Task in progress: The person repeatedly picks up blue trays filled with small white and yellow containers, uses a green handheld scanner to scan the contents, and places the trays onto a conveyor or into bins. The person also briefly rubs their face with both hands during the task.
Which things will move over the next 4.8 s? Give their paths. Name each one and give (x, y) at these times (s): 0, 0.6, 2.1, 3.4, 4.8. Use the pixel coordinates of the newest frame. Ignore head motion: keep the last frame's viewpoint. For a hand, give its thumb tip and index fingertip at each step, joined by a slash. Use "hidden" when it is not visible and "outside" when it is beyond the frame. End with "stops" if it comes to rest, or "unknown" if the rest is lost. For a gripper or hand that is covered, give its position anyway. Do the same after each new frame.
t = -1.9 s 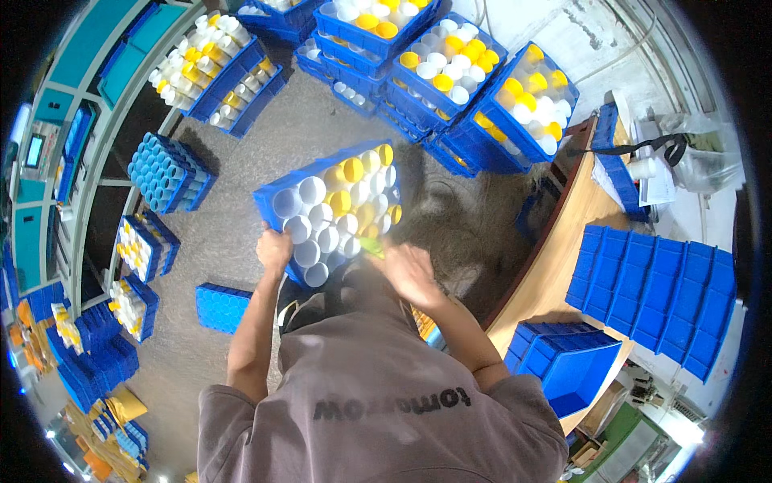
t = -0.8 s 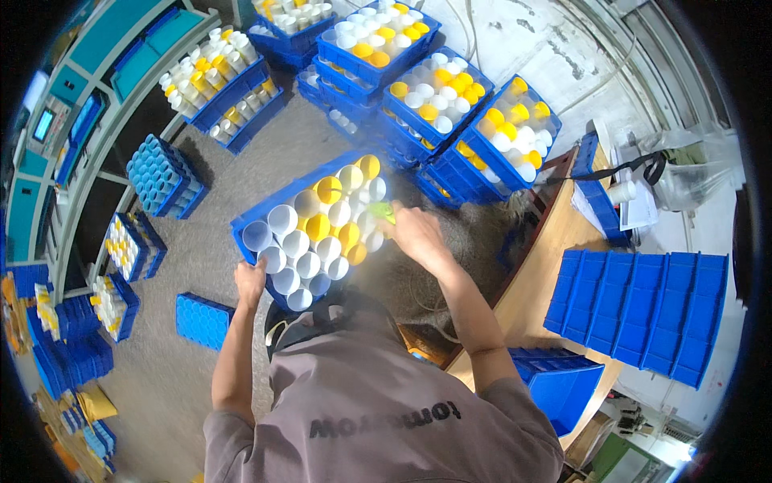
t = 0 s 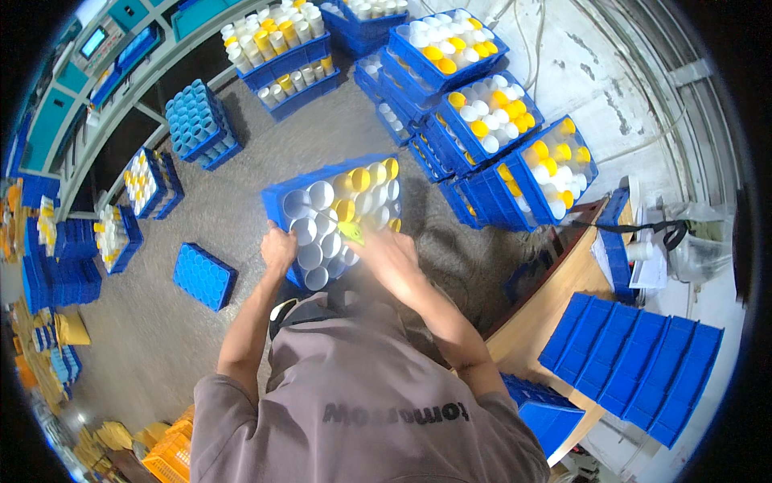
blue tray of white and yellow cups: (335, 217) (268, 166) (258, 60) (266, 40) (279, 16)
green handheld tool with thin nozzle: (351, 231) (311, 222) (332, 76) (295, 73) (296, 39)
left hand: (292, 231)/(268, 223) (250, 209)/(242, 214) (223, 135)/(226, 141) (241, 101)/(237, 112) (254, 80)/(248, 91)
right hand: (349, 244)/(365, 228) (307, 232)/(326, 225) (323, 78)/(341, 81) (292, 72)/(308, 79) (292, 41)/(310, 38)

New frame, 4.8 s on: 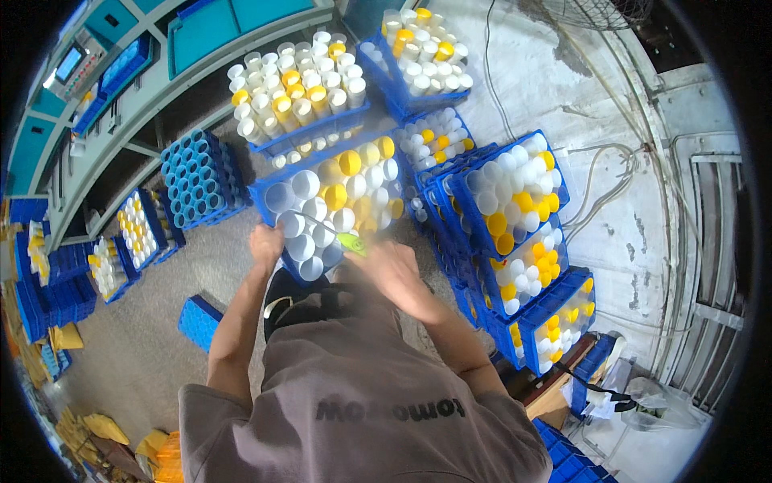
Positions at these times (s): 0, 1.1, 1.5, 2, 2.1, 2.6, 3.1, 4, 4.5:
blue tray of white and yellow cups: (328, 203) (303, 101) (252, 62) (196, 53) (196, 38) (193, 27) stops
green handheld tool with thin nozzle: (352, 244) (384, 118) (347, 48) (354, 170) (350, 191) (346, 243) (366, 393) (291, 437) (256, 414)
left hand: (280, 222)/(272, 232) (244, 113)/(238, 128) (188, 90)/(190, 99) (183, 80)/(191, 81) (185, 61)/(195, 64) (328, 145)/(326, 154) (396, 246)/(391, 243) (410, 416)/(407, 409) outside
right hand: (348, 254)/(370, 240) (375, 126)/(402, 122) (332, 50)/(366, 52) (338, 169)/(355, 178) (335, 188)/(353, 196) (337, 252)/(360, 260) (353, 383)/(367, 383) (294, 435)/(288, 427) (259, 417)/(256, 409)

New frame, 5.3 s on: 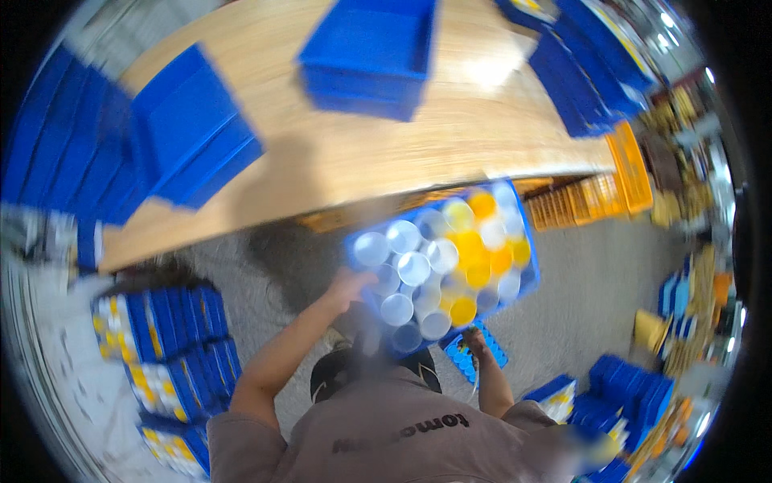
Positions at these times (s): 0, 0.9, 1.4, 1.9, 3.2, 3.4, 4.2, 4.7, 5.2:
blue tray of white and yellow cups: (443, 266) (245, 362) (262, 382) (262, 404) (261, 438) (260, 436) (248, 424) (247, 416) (247, 416)
green handheld tool with thin nozzle: (468, 342) (285, 349) (270, 375) (252, 374) (199, 422) (210, 425) (218, 405) (226, 409) (237, 413)
left hand: (378, 274)/(374, 273) (252, 397)/(255, 403) (285, 412)/(293, 419) (301, 432)/(309, 433) (307, 466)/(313, 466) (306, 463)/(313, 464) (289, 445)/(298, 447) (285, 435)/(299, 446) (281, 433)/(295, 445)
right hand: (459, 324)/(456, 326) (294, 360)/(292, 342) (278, 379)/(275, 361) (258, 383)/(254, 360) (208, 430)/(205, 412) (217, 433)/(213, 416) (223, 411)/(216, 393) (231, 409)/(225, 400) (241, 413)/(230, 401)

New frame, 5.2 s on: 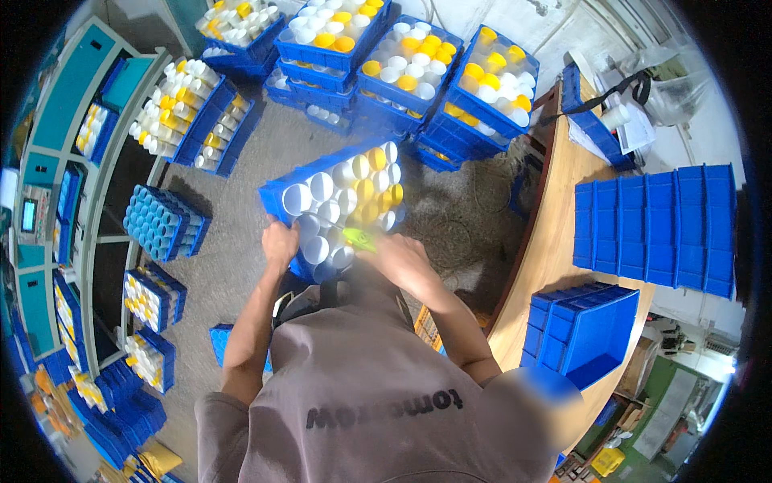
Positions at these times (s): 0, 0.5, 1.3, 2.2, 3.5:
blue tray of white and yellow cups: (338, 205) (322, 207) (286, 185) (249, 173) (278, 167)
green handheld tool with thin nozzle: (359, 239) (358, 257) (336, 219) (330, 157) (380, 183)
left hand: (295, 223)/(272, 221) (283, 226)/(263, 229) (242, 220)/(238, 228) (203, 218)/(206, 224) (222, 215)/(222, 212)
right hand: (359, 251)/(376, 236) (359, 274)/(378, 264) (328, 231)/(354, 224) (321, 167)/(344, 167) (370, 192)/(392, 196)

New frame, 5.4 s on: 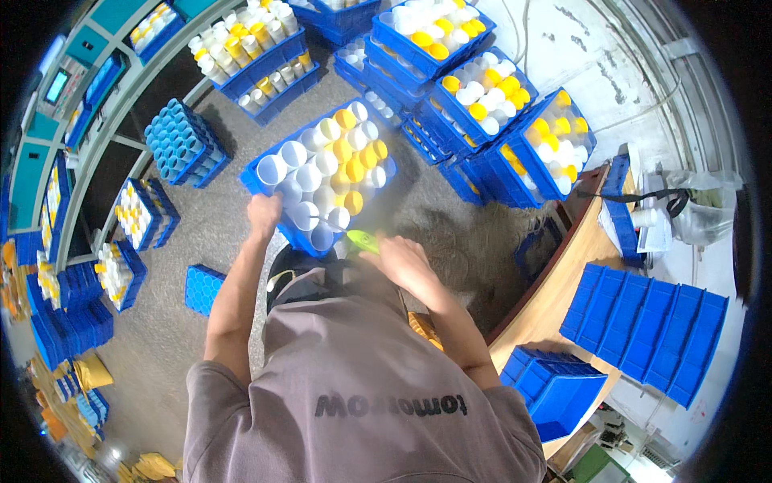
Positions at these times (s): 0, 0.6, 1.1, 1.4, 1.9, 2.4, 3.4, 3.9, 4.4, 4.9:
blue tray of white and yellow cups: (322, 175) (310, 162) (282, 131) (276, 111) (232, 45) (217, 2) hidden hidden hidden outside
green handheld tool with thin nozzle: (364, 242) (301, 161) (337, 106) (318, 32) (334, 16) (305, 26) (330, 28) (561, 118) (633, 258) (642, 180)
left hand: (277, 193)/(269, 205) (257, 165)/(249, 175) (223, 153)/(225, 159) (216, 142)/(219, 143) (198, 71)/(202, 72) (210, 0)/(217, 6) (303, 106)/(325, 107) (472, 157)/(494, 161) (461, 138)/(462, 129) (430, 68)/(378, 56)
right hand: (364, 254)/(381, 242) (318, 195)/(341, 185) (339, 121)/(366, 115) (336, 61)/(357, 57) (353, 56)/(371, 57) (306, 47)/(327, 46) (323, 105)/(334, 105) (488, 152)/(491, 162) (617, 237)/(617, 244) (381, 78)/(377, 64)

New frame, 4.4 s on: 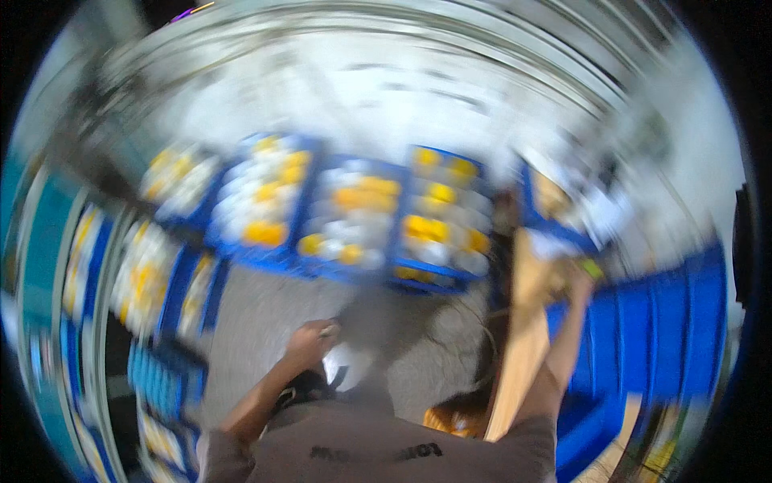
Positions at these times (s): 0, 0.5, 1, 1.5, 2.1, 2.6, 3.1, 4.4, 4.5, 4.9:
green handheld tool with thin nozzle: (591, 268) (476, 410) hidden hidden hidden hidden hidden hidden hidden hidden
left hand: (333, 339)/(332, 324) (242, 375)/(213, 362) outside (110, 472)/(113, 477) unknown
right hand: (562, 261)/(566, 265) (233, 358)/(224, 343) outside (120, 478)/(114, 475) outside (84, 447)/(79, 441) (82, 381)/(81, 375) unknown

